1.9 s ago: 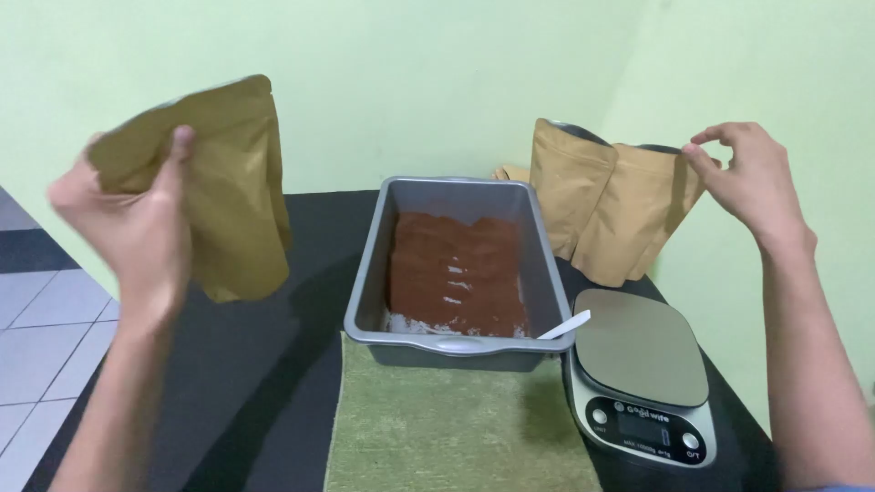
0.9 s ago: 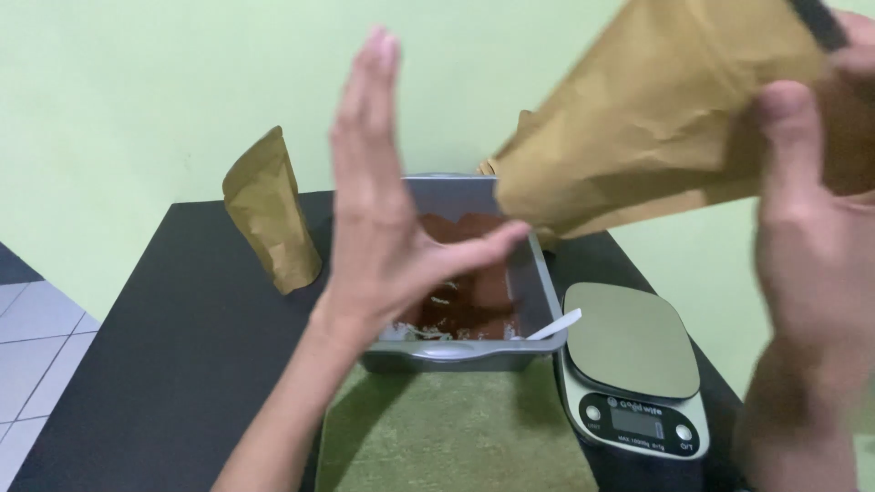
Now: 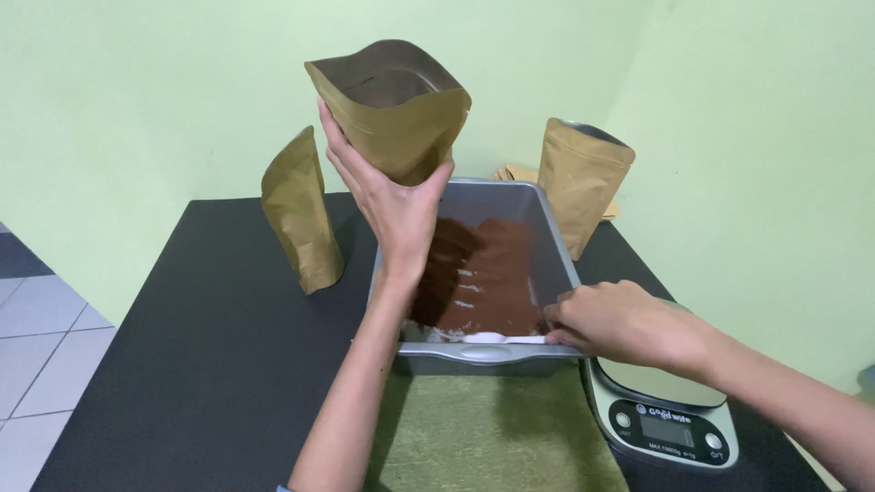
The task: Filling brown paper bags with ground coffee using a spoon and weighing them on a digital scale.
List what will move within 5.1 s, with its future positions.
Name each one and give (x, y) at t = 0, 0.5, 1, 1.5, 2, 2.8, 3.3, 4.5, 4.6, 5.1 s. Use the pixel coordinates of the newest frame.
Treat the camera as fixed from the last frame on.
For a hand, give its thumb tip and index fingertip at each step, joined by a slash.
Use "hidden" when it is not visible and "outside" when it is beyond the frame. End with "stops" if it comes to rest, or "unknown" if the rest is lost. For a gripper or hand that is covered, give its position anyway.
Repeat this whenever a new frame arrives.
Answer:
brown paper pouch: (396, 130) (387, 126) (390, 107) (408, 100) (409, 96) (407, 99) (429, 142) (469, 221) (468, 218) (435, 163)
white plastic spoon: (509, 339) (470, 333) (472, 335) (466, 338) (452, 305) (465, 259) (472, 233) (501, 149) (497, 148) (534, 164)
left hand: (449, 151)/(319, 104) (441, 149)/(314, 107) (447, 132)/(321, 79) (459, 130)/(338, 68) (453, 133)/(330, 60) (455, 136)/(334, 61) (466, 154)/(387, 100) (495, 239)/(451, 195) (493, 237)/(449, 196) (466, 179)/(406, 138)
right hand: (548, 336)/(556, 339) (535, 340)/(543, 340) (530, 341)/(526, 332) (494, 356)/(504, 343) (483, 315)/(473, 301) (461, 226)/(469, 233) (470, 219)/(479, 235) (513, 147)/(518, 155) (513, 145)/(514, 148) (559, 163)/(558, 175)

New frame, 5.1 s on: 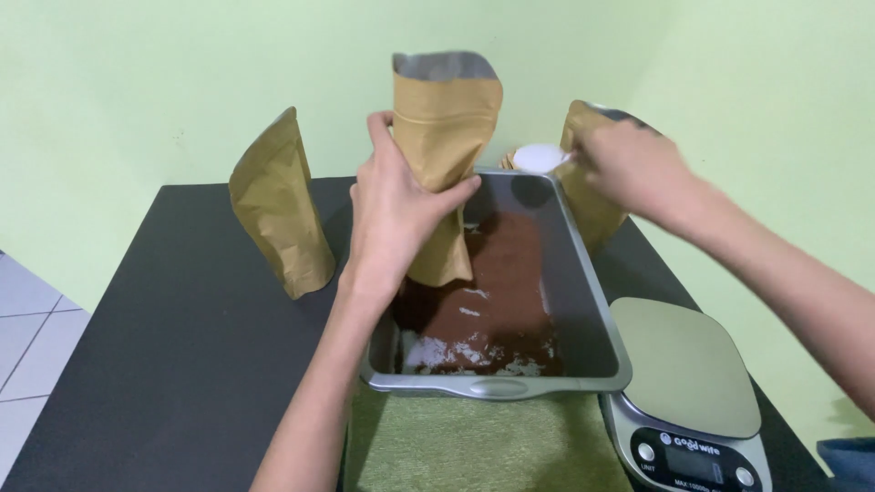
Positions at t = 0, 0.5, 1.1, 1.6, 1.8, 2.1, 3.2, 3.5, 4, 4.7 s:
brown paper pouch: (442, 161) (436, 119) (453, 131) (444, 133) (435, 126) (444, 144) (423, 119) (448, 149) (424, 132) (427, 131)
white plastic spoon: (554, 159) hidden hidden (479, 223) (493, 226) (506, 230) (455, 280) (498, 285) (458, 264) (470, 266)
left hand: (479, 182)/(407, 130) (476, 150)/(383, 86) (482, 168)/(406, 106) (473, 162)/(393, 107) (469, 156)/(381, 96) (473, 172)/(397, 120) (462, 151)/(363, 89) (483, 178)/(408, 117) (464, 158)/(373, 105) (463, 162)/(375, 107)
right hand: (583, 158)/(580, 170) (454, 265)/(460, 265) (490, 260)/(484, 258) (491, 222)/(489, 218) (484, 214)/(474, 214) (522, 233)/(521, 231) (461, 272)/(448, 277) (534, 265)/(515, 269) (478, 255)/(472, 252) (496, 259)/(463, 258)

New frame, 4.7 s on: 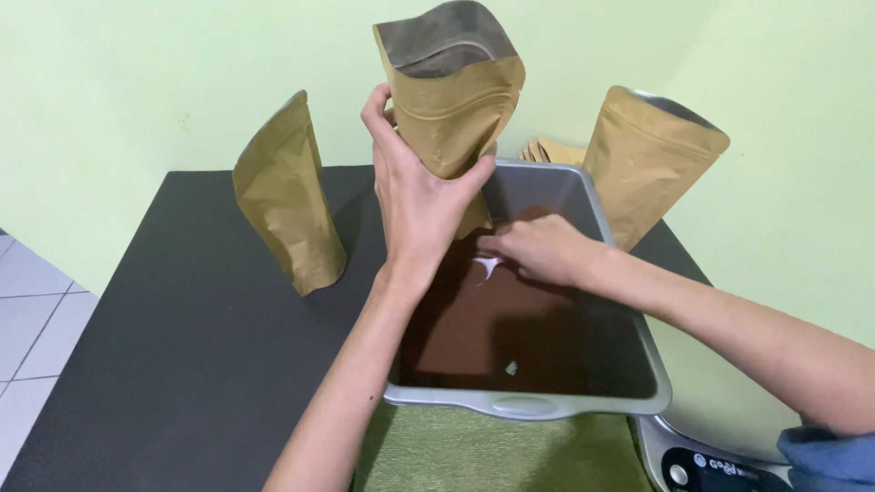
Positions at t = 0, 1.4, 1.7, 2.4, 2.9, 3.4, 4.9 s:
brown paper pouch: (451, 118) (431, 114) (436, 112) (446, 114) (453, 116) stops
white plastic spoon: (488, 264) (463, 228) (474, 295) (509, 280) (532, 270) (535, 283) (517, 254)
left hand: (490, 154)/(394, 89) (479, 142)/(360, 82) (482, 143)/(367, 81) (488, 152)/(387, 88) (491, 152)/(393, 87) stops
right hand: (516, 257)/(480, 255) (488, 227)/(478, 229) (510, 284)/(499, 293) (558, 224)/(558, 229) (560, 276)/(552, 264) (548, 271)/(543, 271) (538, 237)/(517, 244)

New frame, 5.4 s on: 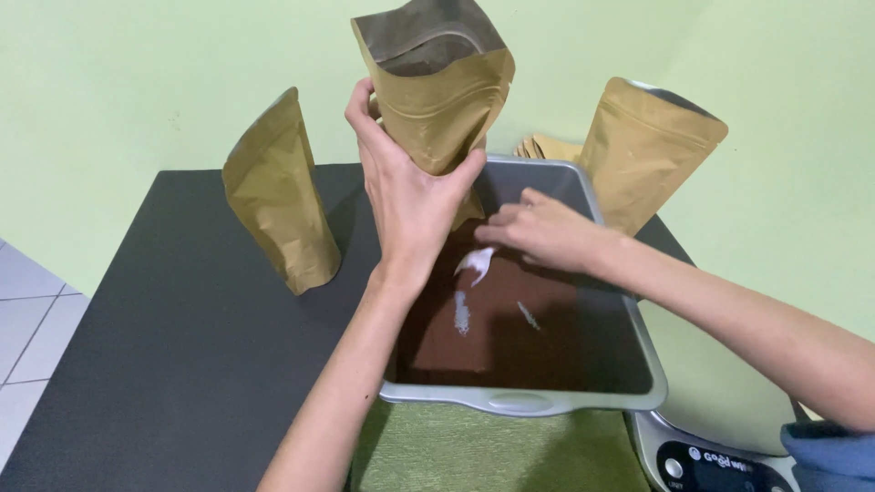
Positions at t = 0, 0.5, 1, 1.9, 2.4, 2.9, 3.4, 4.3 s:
brown paper pouch: (437, 109) (434, 107) (452, 117) (479, 177) (487, 192) (487, 172) (446, 114) (444, 113)
white plastic spoon: (480, 260) (507, 253) (458, 327) (564, 258) (618, 98) (595, 55) (448, 352) hidden
left hand: (478, 144)/(372, 84) (482, 141)/(374, 80) (490, 150)/(392, 84) (507, 204)/(448, 133) (513, 221)/(470, 155) (510, 202)/(458, 133) (488, 149)/(388, 86) (484, 148)/(381, 83)
right hand: (515, 240)/(488, 243) (538, 256)/(523, 243) (476, 314)/(475, 323) (597, 240)/(595, 257) (645, 88)/(671, 114) (667, 43)/(661, 68) (484, 327)/(469, 338) (528, 240)/(528, 242)

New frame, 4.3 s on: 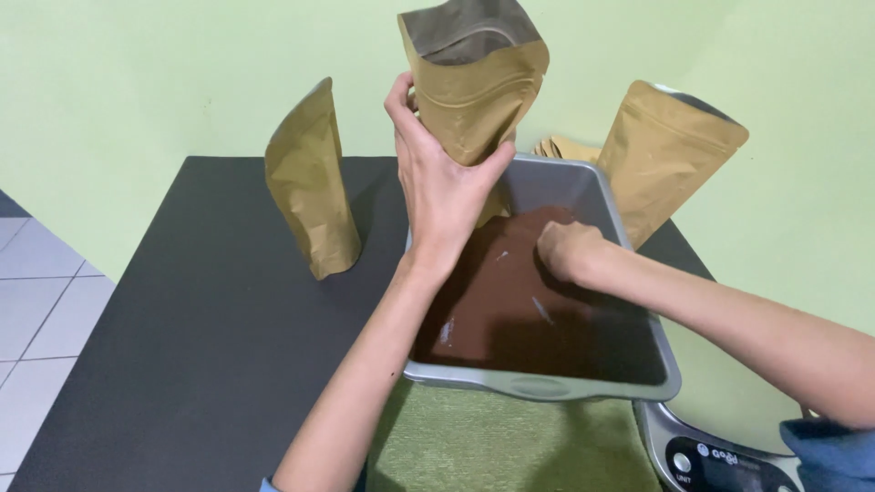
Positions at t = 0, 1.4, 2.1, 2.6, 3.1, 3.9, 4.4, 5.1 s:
brown paper pouch: (473, 107) (469, 110) (474, 113) (491, 125) (505, 155) (510, 191) (524, 199) (470, 109)
white plastic spoon: hidden (550, 263) (587, 278) (507, 346) (489, 338) (672, 144) (571, 131) (465, 347)
left hand: (509, 142)/(415, 76) (511, 140)/(419, 84) (514, 142)/(422, 84) (522, 156)/(443, 92) (540, 189)/(468, 110) (534, 217)/(489, 154) (552, 230)/(512, 153) (512, 142)/(419, 83)
right hand: (541, 239)/(540, 241) (563, 231)/(554, 242) (585, 270)/(581, 275) (528, 337)/(519, 344) (495, 331)/(499, 335) (698, 138)/(721, 161) (597, 116)/(604, 129) (510, 322)/(495, 331)

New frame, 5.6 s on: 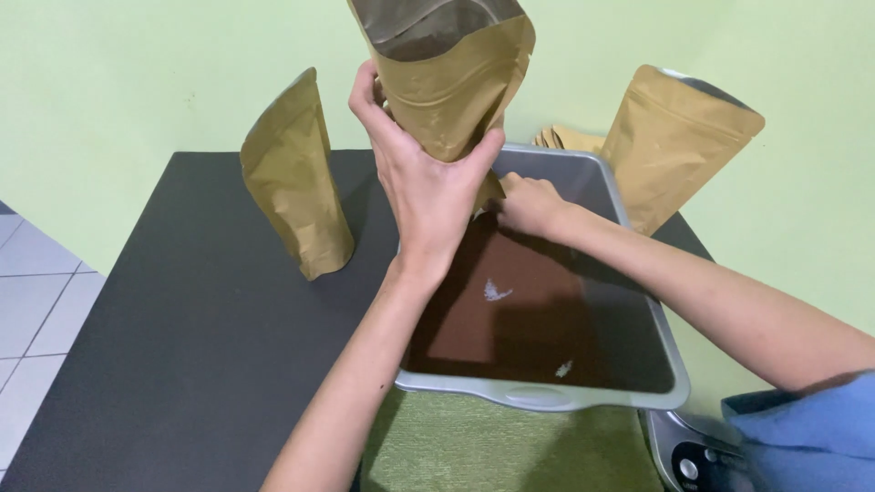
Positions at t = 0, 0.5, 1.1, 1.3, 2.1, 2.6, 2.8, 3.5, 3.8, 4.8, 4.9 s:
brown paper pouch: (447, 93) (459, 95) (462, 98) (460, 97) (477, 118) (487, 119) (486, 120) (489, 128) (491, 144) (526, 198) (524, 190)
white plastic spoon: hidden hidden hidden (489, 328) (550, 335) (595, 339) (567, 346) (472, 342) (519, 310) (588, 119) (579, 117)
left hand: (495, 129)/(379, 65) (503, 132)/(391, 68) (505, 131)/(395, 68) (504, 132)/(396, 68) (512, 147)/(421, 79) (520, 153)/(434, 84) (520, 154)/(437, 86) (524, 158)/(444, 94) (523, 171)/(450, 103) (554, 233)/(516, 150) (550, 221)/(505, 145)
right hand: (498, 208)/(494, 202) (544, 260)/(542, 257) (549, 312)/(536, 298) (541, 336)/(492, 314) (563, 204)/(555, 202) (628, 310)/(614, 324) (605, 326)/(586, 338) (497, 328)/(495, 339) (534, 297)/(541, 310) (606, 117)/(610, 115) (632, 73)/(619, 113)

